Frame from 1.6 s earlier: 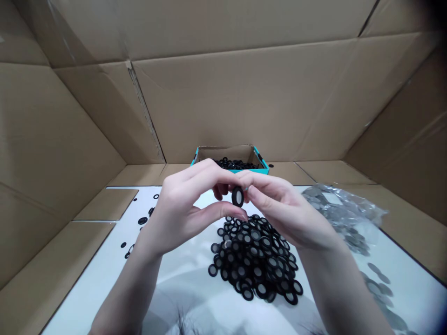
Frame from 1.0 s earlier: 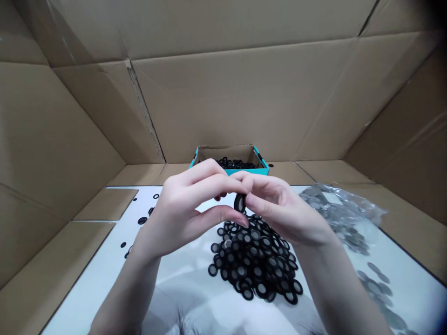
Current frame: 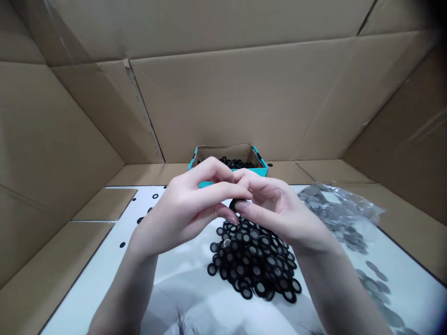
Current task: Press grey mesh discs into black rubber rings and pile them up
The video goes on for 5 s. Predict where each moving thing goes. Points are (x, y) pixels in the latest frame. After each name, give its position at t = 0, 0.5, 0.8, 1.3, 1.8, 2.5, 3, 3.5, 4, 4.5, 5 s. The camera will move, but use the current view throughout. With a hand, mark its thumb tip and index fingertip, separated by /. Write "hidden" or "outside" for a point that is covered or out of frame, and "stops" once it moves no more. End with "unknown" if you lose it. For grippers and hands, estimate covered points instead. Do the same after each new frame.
black rubber ring with grey mesh centre: (237, 205) (234, 201) (235, 202) (256, 218) hidden hidden hidden hidden hidden hidden hidden
black rubber ring: hidden hidden hidden hidden hidden hidden (174, 188) (194, 177) (197, 178) (199, 179) (202, 180)
grey mesh disc: hidden hidden hidden hidden hidden (342, 266) (355, 256) (322, 207) (344, 239) (342, 237) (349, 237)
left hand: (235, 201)/(253, 202) (251, 218)/(244, 195) (251, 218)/(247, 195) (197, 191)/(194, 183) (174, 200)/(172, 199) (176, 195)/(175, 193) (180, 187)/(177, 188) (198, 178)/(199, 176) (200, 178)/(201, 177) (202, 179)/(203, 178) (203, 180)/(204, 179)
right hand: (233, 204)/(243, 214) (238, 196)/(233, 204) (236, 196)/(237, 207) (259, 213)/(261, 218) (279, 225)/(302, 234) (345, 269)/(343, 263) (357, 256)/(355, 258) (320, 208)/(319, 214) (348, 240)/(351, 250) (346, 238)/(351, 250) (349, 240)/(352, 247)

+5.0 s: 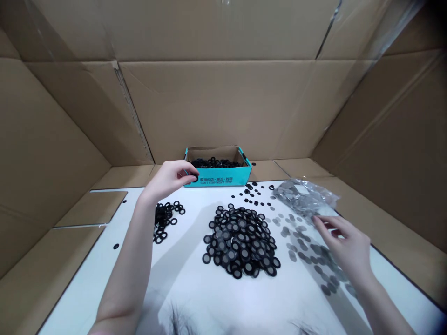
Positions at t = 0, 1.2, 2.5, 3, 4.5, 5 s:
black rubber ring: (196, 178) (222, 183) (231, 184) (228, 192) (233, 190) (233, 184)
grey mesh disc: (314, 218) (227, 181) (231, 183) (229, 191) (233, 189) hidden
left hand: (197, 178)/(198, 177) (228, 193)/(232, 175) (233, 184)/(227, 189) (229, 194)/(224, 197) (232, 191)/(230, 195) (233, 186)/(231, 189)
right hand: (314, 220)/(316, 226) (233, 185)/(224, 179) (235, 185)/(235, 194) (236, 190)/(239, 198) (239, 188)/(243, 196) (240, 185)/(242, 192)

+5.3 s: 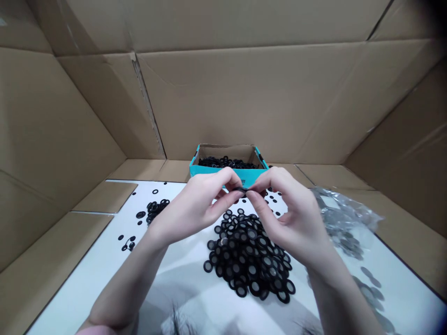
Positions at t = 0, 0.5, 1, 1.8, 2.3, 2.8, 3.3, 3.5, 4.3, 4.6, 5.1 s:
black rubber ring: (242, 191) (246, 190) (242, 192) (242, 190) (241, 192) (243, 188) (244, 195) (246, 197) (246, 199) (246, 196) (243, 200)
left hand: (242, 193)/(239, 197) (245, 194)/(243, 198) (243, 195)/(242, 199) (243, 195)/(243, 200) (240, 196)/(240, 200) (244, 193)/(243, 196) (251, 206)/(251, 193) (249, 205)/(252, 195) (250, 205)/(253, 193) (251, 203)/(255, 193) (249, 206)/(250, 195)
right hand: (253, 191)/(257, 203) (252, 190)/(257, 203) (250, 192)/(251, 199) (251, 191)/(253, 200) (249, 193)/(250, 200) (252, 190)/(250, 197) (248, 188)/(242, 200) (243, 195)/(245, 205) (243, 195)/(244, 205) (243, 192)/(241, 200) (238, 196)/(238, 204)

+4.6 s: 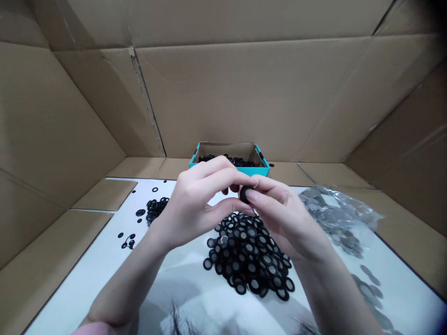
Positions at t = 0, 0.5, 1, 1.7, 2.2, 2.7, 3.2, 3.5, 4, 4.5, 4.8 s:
black rubber ring: (247, 195) (244, 198) (241, 201) (254, 226) hidden hidden hidden hidden hidden hidden hidden
black rubber ring: hidden hidden hidden hidden (173, 197) (177, 192) (228, 179) (240, 195) (240, 190) (240, 186) (242, 190)
grey mesh disc: hidden hidden hidden hidden (323, 246) (329, 245) (301, 203) (251, 194) (244, 188) (242, 184) (242, 188)
left hand: (252, 201)/(257, 191) (249, 204)/(251, 194) (248, 217)/(250, 191) (176, 195)/(174, 193) (175, 197)/(174, 195) (179, 190)/(177, 190) (226, 184)/(224, 174) (243, 208)/(244, 191) (246, 203)/(245, 186) (242, 181)/(237, 188) (241, 190)/(235, 197)
right hand: (243, 190)/(242, 198) (239, 194)/(239, 203) (237, 197)/(239, 205) (256, 224)/(253, 221) (321, 244)/(320, 240) (332, 246)/(325, 243) (302, 207)/(302, 204) (256, 191)/(259, 185) (247, 182)/(240, 184) (239, 192)/(238, 194) (247, 194)/(247, 202)

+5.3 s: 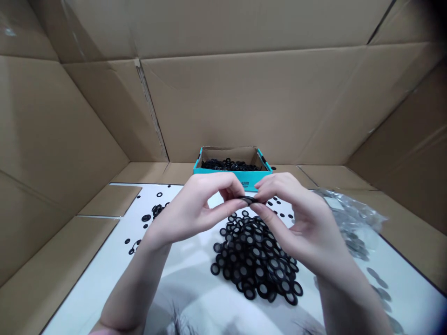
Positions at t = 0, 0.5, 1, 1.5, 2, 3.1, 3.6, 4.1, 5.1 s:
left hand: (248, 201)/(242, 207) (250, 198)/(248, 201) (252, 200)/(251, 203) (251, 199)/(250, 203) (251, 194)/(250, 199) (244, 204)/(246, 211) (251, 198)/(251, 205) (265, 220)/(259, 200) (250, 214)/(260, 202)
right hand: (256, 201)/(258, 212) (256, 200)/(258, 209) (259, 199)/(258, 206) (261, 195)/(264, 208) (258, 194)/(260, 204) (257, 200)/(262, 213) (261, 199)/(262, 212) (257, 199)/(254, 210) (244, 204)/(239, 208)

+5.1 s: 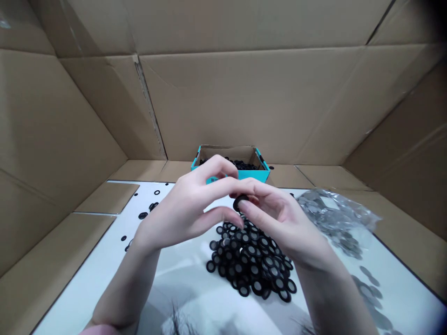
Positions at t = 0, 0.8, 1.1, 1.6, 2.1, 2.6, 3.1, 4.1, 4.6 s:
black rubber ring: (241, 203) (242, 198) (245, 196) (248, 193) (248, 205) (265, 228) hidden hidden hidden
black rubber ring: hidden hidden hidden hidden hidden hidden (167, 204) (208, 180) (246, 185)
grey mesh disc: hidden hidden hidden hidden hidden hidden (343, 281) (314, 210) (251, 184)
left hand: (244, 211)/(254, 199) (243, 197)/(250, 192) (246, 199)/(252, 191) (234, 189)/(233, 205) (235, 191)/(229, 192) (176, 201)/(172, 197) (171, 203)/(170, 199) (209, 176)/(205, 180) (246, 189)/(241, 188)
right hand: (237, 201)/(233, 205) (240, 194)/(233, 197) (242, 194)/(239, 199) (246, 195)/(247, 198) (249, 204)/(248, 208) (270, 229)/(266, 226) (344, 285)/(339, 276) (317, 212)/(319, 216) (254, 179)/(258, 183)

